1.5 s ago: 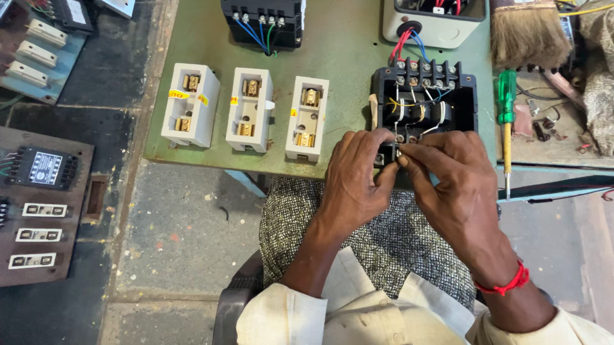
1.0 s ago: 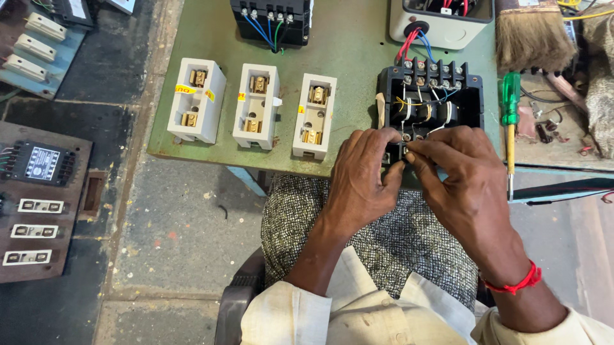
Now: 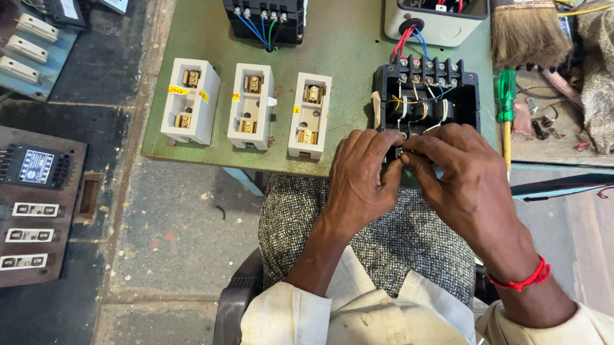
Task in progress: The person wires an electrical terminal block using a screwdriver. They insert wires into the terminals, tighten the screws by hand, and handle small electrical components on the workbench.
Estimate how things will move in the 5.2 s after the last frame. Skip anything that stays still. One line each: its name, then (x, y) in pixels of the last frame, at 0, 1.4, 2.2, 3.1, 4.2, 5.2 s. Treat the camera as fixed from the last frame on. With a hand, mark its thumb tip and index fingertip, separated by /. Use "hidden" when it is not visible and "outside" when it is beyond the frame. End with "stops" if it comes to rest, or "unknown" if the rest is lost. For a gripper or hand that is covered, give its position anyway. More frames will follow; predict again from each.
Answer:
green-handled screwdriver: (506, 119) (502, 117) (526, 74) (488, 88) (491, 87) (485, 91)
right hand: (412, 161)/(408, 140) (500, 140)/(511, 144) (465, 103)/(492, 86) (425, 119)/(444, 113) (421, 123)/(444, 116) (421, 127)/(441, 120)

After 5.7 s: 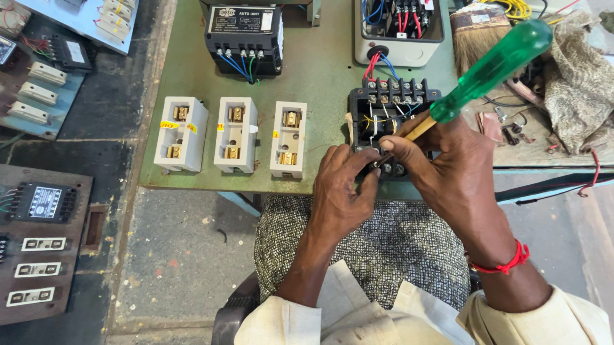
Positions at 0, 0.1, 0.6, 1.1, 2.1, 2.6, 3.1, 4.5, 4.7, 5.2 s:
right hand: (387, 143)/(407, 135) (384, 141)/(402, 129) (381, 146)/(400, 131) (387, 144)/(401, 129) (385, 150)/(401, 138) (386, 145)/(403, 135) (384, 143)/(403, 125) (385, 147)/(394, 137) (383, 148)/(405, 136) (380, 151)/(400, 148)

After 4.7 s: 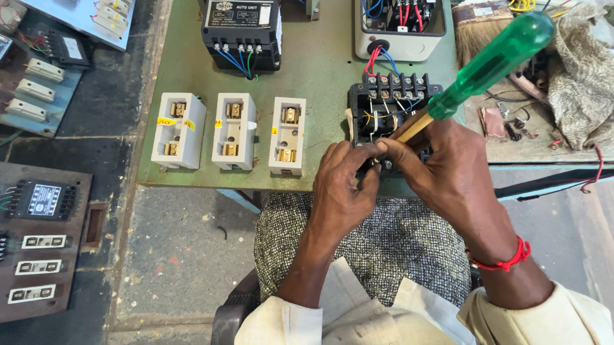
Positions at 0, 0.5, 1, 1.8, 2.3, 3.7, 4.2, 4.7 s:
green-handled screwdriver: (444, 105) (442, 109) (434, 97) (443, 92) (449, 91) (445, 101) (439, 97) (438, 93)
right hand: (383, 143)/(406, 130) (380, 146)/(400, 142) (386, 140)/(401, 126) (390, 137)/(407, 123) (387, 137)/(408, 123) (380, 143)/(405, 129) stops

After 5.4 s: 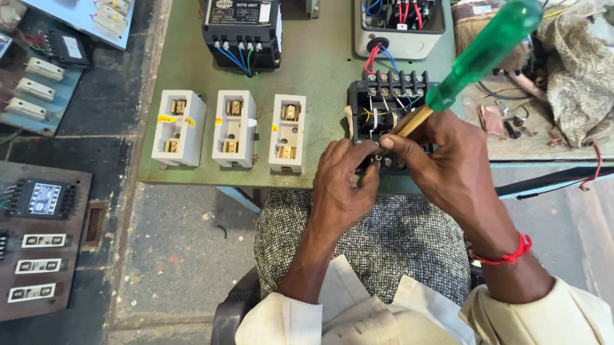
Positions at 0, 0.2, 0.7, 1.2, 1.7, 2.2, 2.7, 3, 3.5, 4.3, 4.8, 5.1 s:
green-handled screwdriver: (442, 96) (450, 97) (455, 102) (450, 102) (448, 103) (441, 101) (442, 98) (446, 94) (445, 100) (443, 100) (445, 102) (452, 100)
left hand: (371, 168)/(376, 148) (373, 169)/(377, 147) (374, 169)/(378, 145) (374, 166)/(379, 146) (373, 166)/(375, 142) (372, 165)/(375, 144) (374, 166)/(377, 146) (372, 166)/(375, 146) (374, 168)/(378, 144) (375, 168)/(377, 144) (374, 172)/(375, 144) (351, 158)/(364, 134)

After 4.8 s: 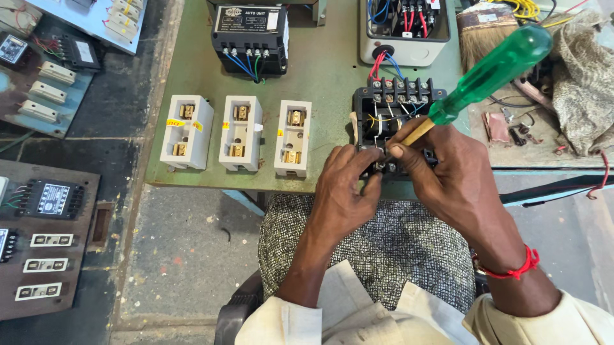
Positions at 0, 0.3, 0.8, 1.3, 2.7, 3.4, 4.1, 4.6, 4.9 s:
green-handled screwdriver: (445, 110) (452, 108) (458, 104) (459, 98) (523, 81) (488, 91) (472, 85) (476, 91) (469, 99)
small silver terminal screw: (379, 165) (380, 165) (380, 165) (384, 167) (346, 179) (363, 177) (366, 119) (363, 101) (363, 104)
left hand: (376, 178)/(377, 150) (353, 164)/(365, 140) (349, 126)/(351, 109) (384, 182)/(383, 152) (352, 186)/(353, 172) (366, 184)/(367, 166) (367, 127)/(368, 114) (366, 107)/(365, 91) (366, 110)/(364, 99)
right hand: (396, 147)/(404, 135) (397, 147)/(406, 133) (400, 145)/(410, 133) (400, 142)/(407, 131) (510, 105)/(476, 119) (443, 107)/(426, 120) (435, 103)/(421, 113) (437, 111)/(423, 122) (431, 116)/(417, 127)

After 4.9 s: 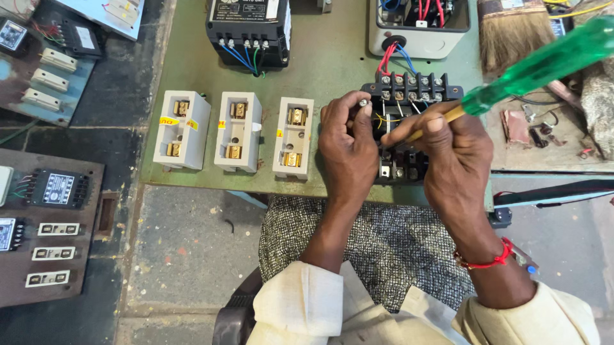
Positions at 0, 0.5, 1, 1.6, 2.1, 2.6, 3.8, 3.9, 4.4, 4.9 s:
green-handled screwdriver: (478, 101) (492, 110) (465, 119) (512, 79) (410, 142) (409, 143) (398, 180) (396, 184) (385, 172) (388, 158)
small silver terminal screw: (364, 103) (364, 102) (364, 102) (360, 129) (375, 152) (391, 175) hidden hidden hidden (379, 170)
left hand: (368, 109)/(365, 97) (367, 109)/(365, 95) (368, 109)/(366, 95) (362, 134)/(365, 119) (380, 179)/(389, 158) (388, 180)/(383, 148) (384, 190)/(389, 179) (379, 188)/(386, 181) (374, 185)/(372, 159) (369, 180)/(366, 160)
right hand: (435, 119)/(420, 129) (444, 134)/(428, 139) (415, 140)/(410, 146) (476, 111)/(461, 123) (398, 174)/(393, 168) (399, 176)/(395, 183) (403, 196)/(395, 181) (404, 199)/(393, 183) (389, 189)/(390, 174) (393, 176)/(395, 162)

